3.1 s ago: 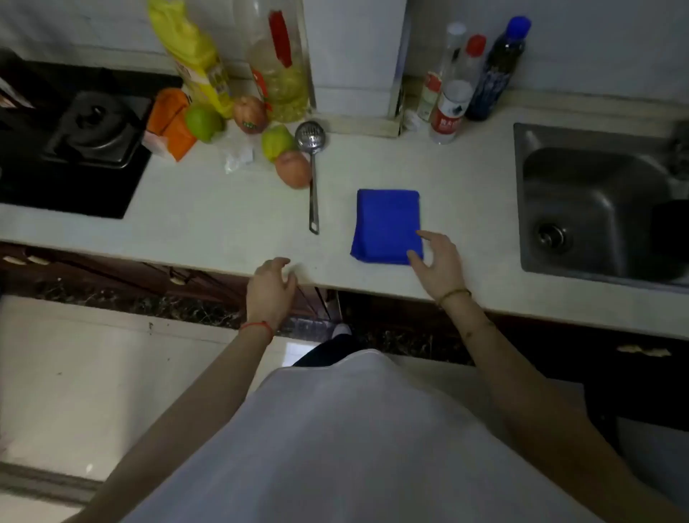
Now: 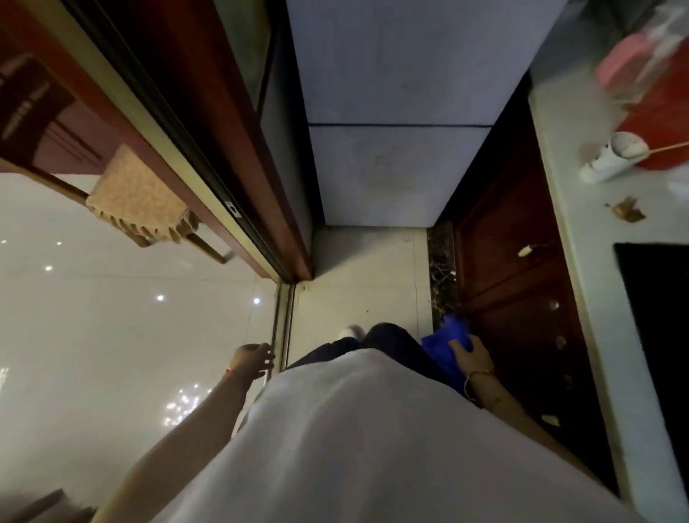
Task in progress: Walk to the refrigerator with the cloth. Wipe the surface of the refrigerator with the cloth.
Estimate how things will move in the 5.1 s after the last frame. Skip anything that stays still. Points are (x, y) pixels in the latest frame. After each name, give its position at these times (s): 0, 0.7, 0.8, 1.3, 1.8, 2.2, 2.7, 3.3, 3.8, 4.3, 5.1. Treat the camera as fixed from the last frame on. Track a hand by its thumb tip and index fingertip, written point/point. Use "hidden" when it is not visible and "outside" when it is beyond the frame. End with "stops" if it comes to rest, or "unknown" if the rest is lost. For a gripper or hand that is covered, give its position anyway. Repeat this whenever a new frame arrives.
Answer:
blue cloth: (445, 343) (444, 94) (450, 17) outside outside outside outside outside outside outside outside
left hand: (270, 349)/(275, 352) (317, 114)/(318, 122) (313, 47)/(317, 49) outside outside outside outside outside outside outside outside
right hand: (452, 343)/(463, 338) (446, 95)/(461, 70) (451, 14)/outside outside unknown

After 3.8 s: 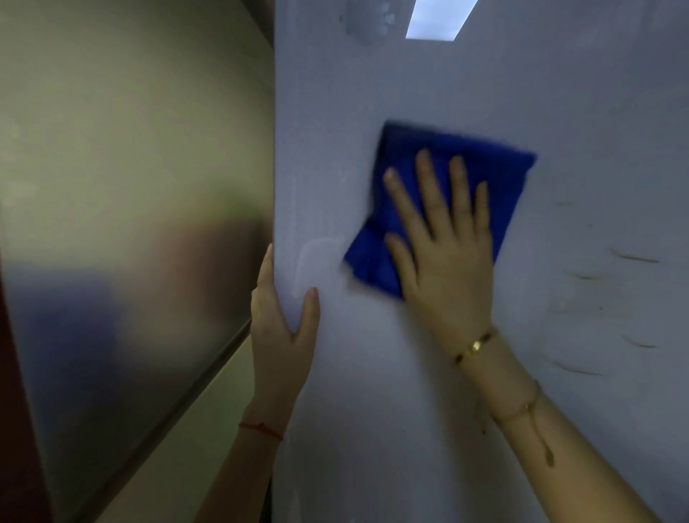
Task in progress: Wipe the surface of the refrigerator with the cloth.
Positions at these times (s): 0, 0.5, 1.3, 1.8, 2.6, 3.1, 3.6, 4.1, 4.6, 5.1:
blue cloth: (438, 205) (450, 203) (470, 242) (461, 297) (511, 295) (512, 302) (557, 262) (603, 305) (573, 340) (494, 382)
left hand: (313, 288)/(269, 247) (313, 289)/(270, 246) (314, 290)/(269, 245) (312, 290)/(267, 247) (349, 322)/(298, 288) (345, 324)/(296, 291) stops
right hand: (393, 227)/(402, 174) (404, 224)/(416, 171) (431, 257)/(433, 207) (429, 310)/(427, 262) (464, 313)/(476, 267) (463, 320)/(474, 274) (506, 281)/(522, 231) (550, 319)/(570, 273) (523, 351)/(535, 308) (452, 396)/(457, 355)

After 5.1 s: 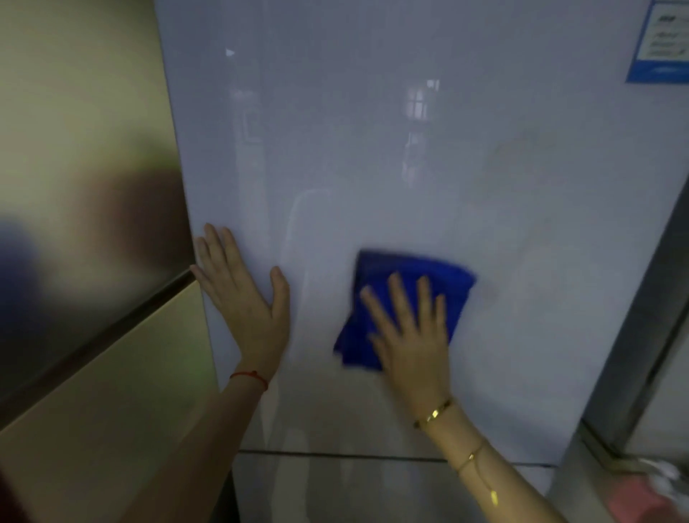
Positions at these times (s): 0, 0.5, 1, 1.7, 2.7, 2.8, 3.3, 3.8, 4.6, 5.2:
blue cloth: (404, 306) (498, 273) (428, 259) (389, 362) (455, 398) (461, 378) (419, 435) (338, 512) (390, 520) (432, 509)
left hand: (266, 264)/(214, 231) (266, 265)/(215, 232) (266, 263)/(214, 231) (265, 284)/(220, 247) (285, 353)/(245, 324) (289, 362)/(249, 332) (290, 416)/(264, 386) (269, 503)/(253, 483) (268, 506)/(252, 488) (269, 507)/(252, 489)
right hand: (370, 322)/(370, 284) (459, 285)/(471, 245) (397, 276)/(394, 235) (373, 373)/(360, 341) (434, 410)/(424, 379) (436, 387)/(430, 356) (394, 448)/(389, 422) outside/(311, 503) (373, 515)/(381, 497) (413, 505)/(429, 485)

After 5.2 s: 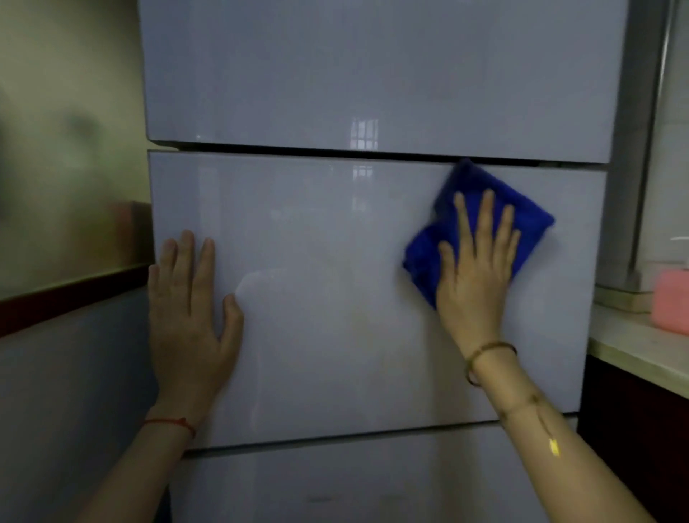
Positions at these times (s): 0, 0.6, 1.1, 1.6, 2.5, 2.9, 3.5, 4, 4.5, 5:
blue cloth: (477, 232) (405, 230) (366, 184) (402, 224) (378, 349) (417, 270) (351, 317) (348, 296) (427, 322) (343, 277)
left hand: (222, 291)/(194, 244) (220, 290)/(192, 242) (219, 289)/(179, 245) (214, 288)/(170, 245) stops
right hand: (449, 239)/(466, 199) (373, 242)/(381, 197) (332, 200)/(341, 154) (370, 237)/(376, 188) (357, 366)/(345, 324) (387, 286)/(394, 241) (329, 336)/(322, 292) (320, 317)/(314, 271) (397, 338)/(403, 293) (308, 302)/(317, 246)

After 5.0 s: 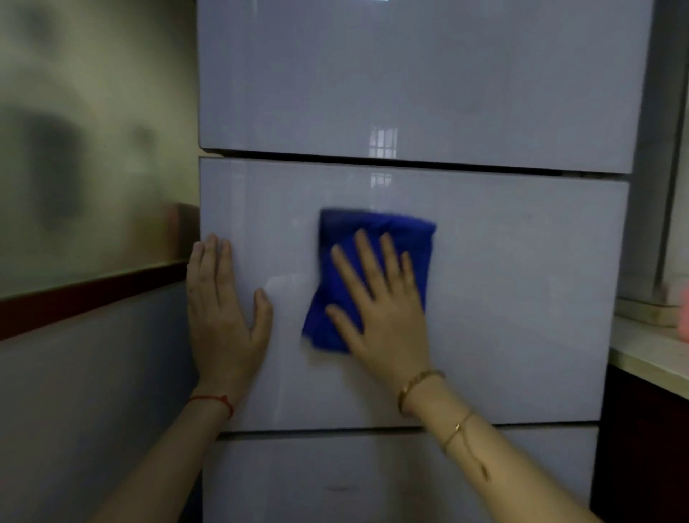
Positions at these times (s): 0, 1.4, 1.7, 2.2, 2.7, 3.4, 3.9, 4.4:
blue cloth: (369, 277) (354, 497) outside outside outside outside outside outside
left hand: (252, 284)/(213, 242) outside/(220, 488) (248, 522)/(221, 487) outside/(200, 501) outside/(202, 501) outside/(203, 501) outside/(195, 505) outside/(197, 507)
right hand: (336, 299)/(346, 248) (329, 516)/(323, 479) outside outside outside outside outside outside/(375, 512)

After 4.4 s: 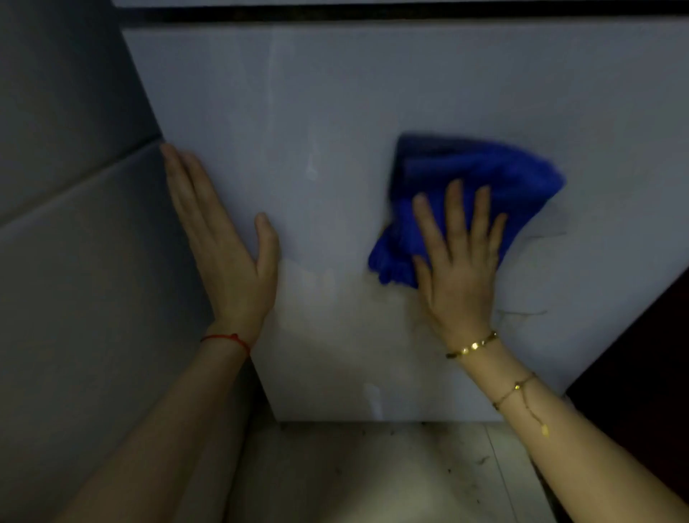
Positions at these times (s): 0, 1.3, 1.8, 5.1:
blue cloth: (458, 207) (500, 210) (412, 234) (504, 226)
left hand: (251, 206)/(175, 163) (250, 208)/(177, 172) (250, 207)/(173, 172) (304, 254)/(234, 221)
right hand: (415, 236)/(428, 190) (445, 235)/(466, 188) (359, 266)/(376, 211) (450, 247)/(497, 185)

